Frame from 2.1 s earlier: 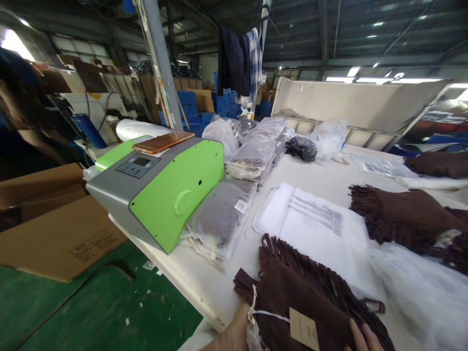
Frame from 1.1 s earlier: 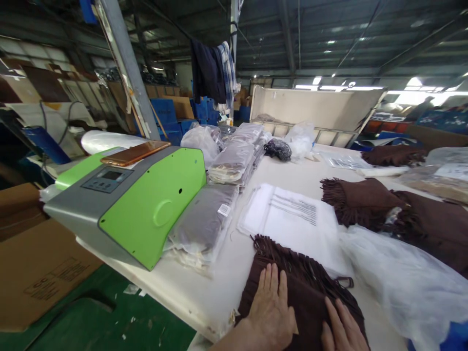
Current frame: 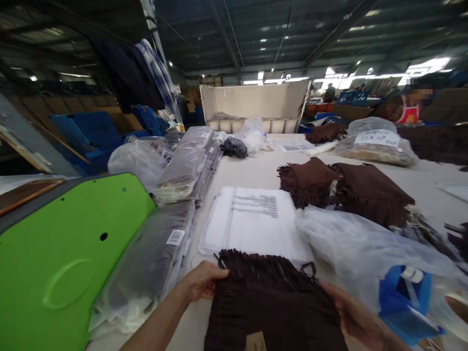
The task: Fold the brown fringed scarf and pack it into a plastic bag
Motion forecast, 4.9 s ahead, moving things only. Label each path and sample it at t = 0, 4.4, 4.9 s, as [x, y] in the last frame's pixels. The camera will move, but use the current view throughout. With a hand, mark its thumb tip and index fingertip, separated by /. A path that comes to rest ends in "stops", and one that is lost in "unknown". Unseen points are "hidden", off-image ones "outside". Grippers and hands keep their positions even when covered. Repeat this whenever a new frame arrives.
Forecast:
brown fringed scarf: [272, 310] [256, 311] [256, 311]

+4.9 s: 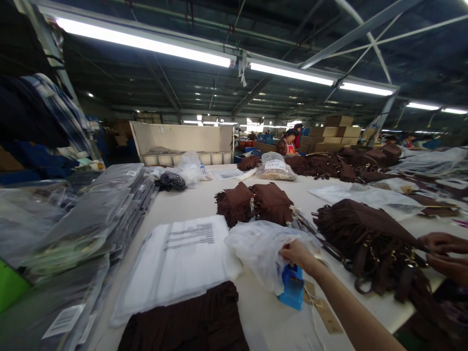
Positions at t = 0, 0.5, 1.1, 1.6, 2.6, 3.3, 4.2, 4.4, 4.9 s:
brown fringed scarf: [186, 327] [186, 327] [186, 327] [186, 327] [186, 327] [186, 327] outside stops
small clear plastic bag: hidden outside [190, 348] [181, 339] [182, 340] [182, 341] [200, 336] [205, 335] [206, 332]

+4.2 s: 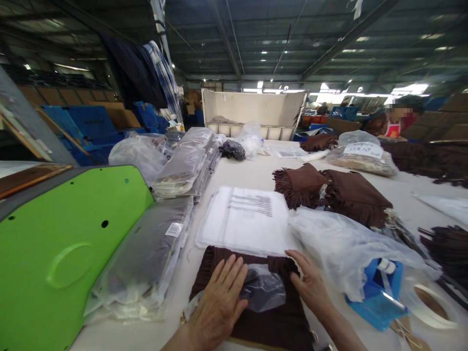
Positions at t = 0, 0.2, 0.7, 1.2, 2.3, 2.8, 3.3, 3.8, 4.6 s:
brown fringed scarf: [254, 300] [253, 300] [255, 299] [250, 288] [250, 282] stops
left hand: [241, 297]/[248, 270] [246, 299]/[252, 270] [246, 299]/[252, 271] [239, 265]/[243, 246] [252, 251]/[250, 239] [248, 236]/[247, 240] [248, 241]/[250, 236] [251, 238]/[246, 239] [250, 234]/[245, 236]
right hand: [299, 273]/[287, 254] [296, 273]/[285, 261] [294, 280]/[281, 269] [280, 256]/[274, 247] [266, 237]/[268, 238] [266, 237]/[264, 244] [269, 238]/[266, 243] [265, 242]/[268, 243] [260, 235]/[261, 242]

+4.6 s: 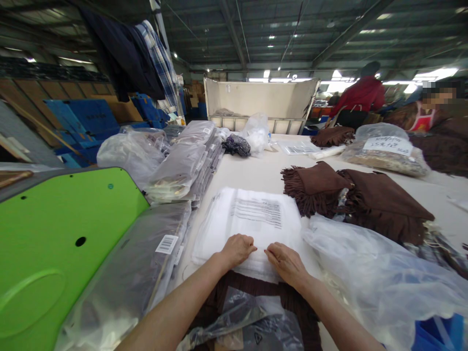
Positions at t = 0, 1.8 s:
left hand: [255, 249]/[250, 251] [208, 250]/[204, 244]
right hand: [267, 251]/[269, 259] [308, 270]/[311, 275]

